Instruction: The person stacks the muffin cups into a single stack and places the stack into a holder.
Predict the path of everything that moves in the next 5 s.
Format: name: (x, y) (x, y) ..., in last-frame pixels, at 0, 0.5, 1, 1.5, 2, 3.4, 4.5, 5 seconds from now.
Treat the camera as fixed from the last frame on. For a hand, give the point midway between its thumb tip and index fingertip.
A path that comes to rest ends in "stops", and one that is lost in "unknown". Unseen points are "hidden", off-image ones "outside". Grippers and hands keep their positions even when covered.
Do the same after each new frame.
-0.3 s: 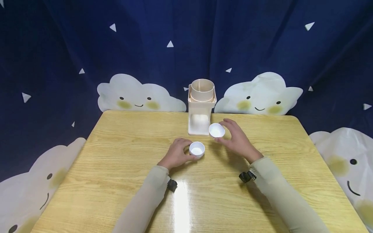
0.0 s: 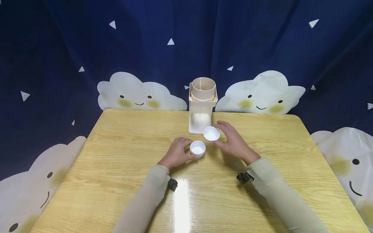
white muffin cup: (198, 150) (197, 150) (196, 152) (196, 151) (197, 152) (181, 147) (169, 135) (170, 128)
white muffin cup: (211, 135) (204, 141) (200, 144) (199, 145) (198, 146) (181, 144) (169, 132) (170, 126)
left hand: (198, 151) (199, 151) (199, 151) (198, 151) (198, 151) (184, 147) (170, 136) (171, 129)
right hand: (214, 134) (206, 140) (203, 143) (202, 143) (200, 144) (199, 131) stops

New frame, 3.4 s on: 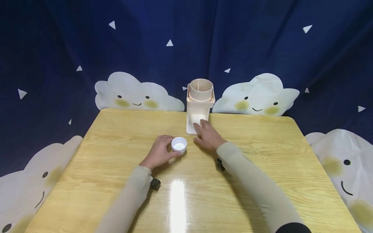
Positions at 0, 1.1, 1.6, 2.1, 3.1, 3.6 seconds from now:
white muffin cup: (179, 148) (166, 135) (168, 128) (165, 127) (165, 93) (181, 79)
white muffin cup: (179, 144) (166, 132) (168, 126) (165, 124) (165, 88) (180, 74)
left hand: (181, 147) (168, 136) (169, 130) (166, 127) (166, 92) (180, 79)

